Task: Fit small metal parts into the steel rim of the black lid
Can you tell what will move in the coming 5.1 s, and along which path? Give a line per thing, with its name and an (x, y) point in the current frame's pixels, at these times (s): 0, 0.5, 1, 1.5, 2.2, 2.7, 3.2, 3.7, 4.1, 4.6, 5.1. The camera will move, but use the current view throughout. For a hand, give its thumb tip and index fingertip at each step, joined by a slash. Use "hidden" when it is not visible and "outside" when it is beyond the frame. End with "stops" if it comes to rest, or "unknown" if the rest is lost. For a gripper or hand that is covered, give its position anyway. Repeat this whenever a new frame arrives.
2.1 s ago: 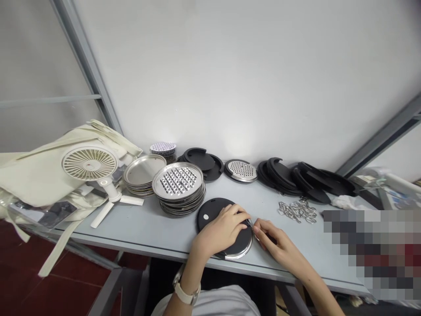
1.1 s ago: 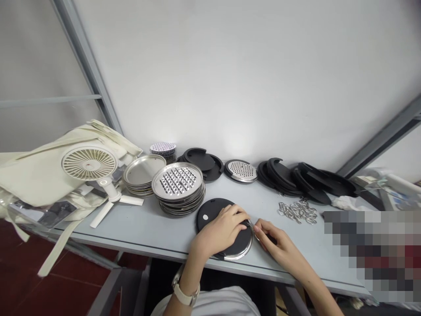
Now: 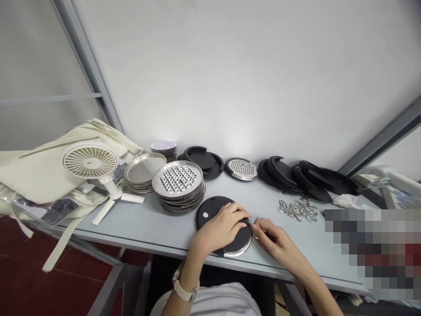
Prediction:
small metal wire clip: (251, 222) (252, 223) (252, 222) (252, 222) (252, 223) (255, 223) (252, 224) (252, 223) (259, 229) stops
right hand: (252, 225)/(262, 241) (253, 224)/(261, 239) (253, 224)/(261, 238) (254, 224)/(261, 238) (253, 226)/(258, 238) (257, 225)/(262, 235) (254, 225)/(259, 238) (253, 225)/(259, 239) (265, 222)/(267, 230) outside/(167, 305) outside/(169, 272)

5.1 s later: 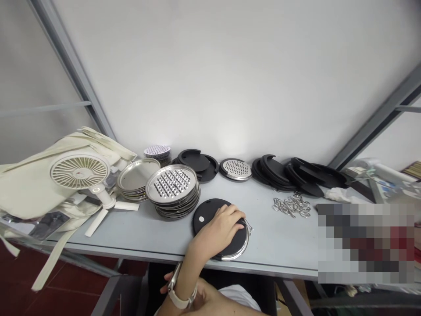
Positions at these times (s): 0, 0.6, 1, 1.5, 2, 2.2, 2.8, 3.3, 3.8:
right hand: outside/(167, 280) (185, 298)/(173, 278) outside/(165, 291) unknown

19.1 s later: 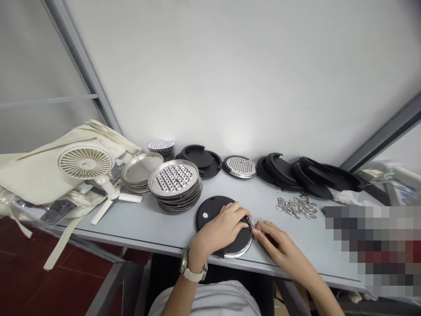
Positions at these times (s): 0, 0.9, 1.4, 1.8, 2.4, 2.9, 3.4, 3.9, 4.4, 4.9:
right hand: (254, 230)/(261, 244) (254, 231)/(259, 242) (253, 230)/(259, 240) (254, 228)/(262, 244) (253, 227)/(264, 240) (256, 226)/(264, 240) (252, 224)/(260, 239) (253, 225)/(257, 236) (252, 225)/(256, 235) (251, 226)/(259, 239)

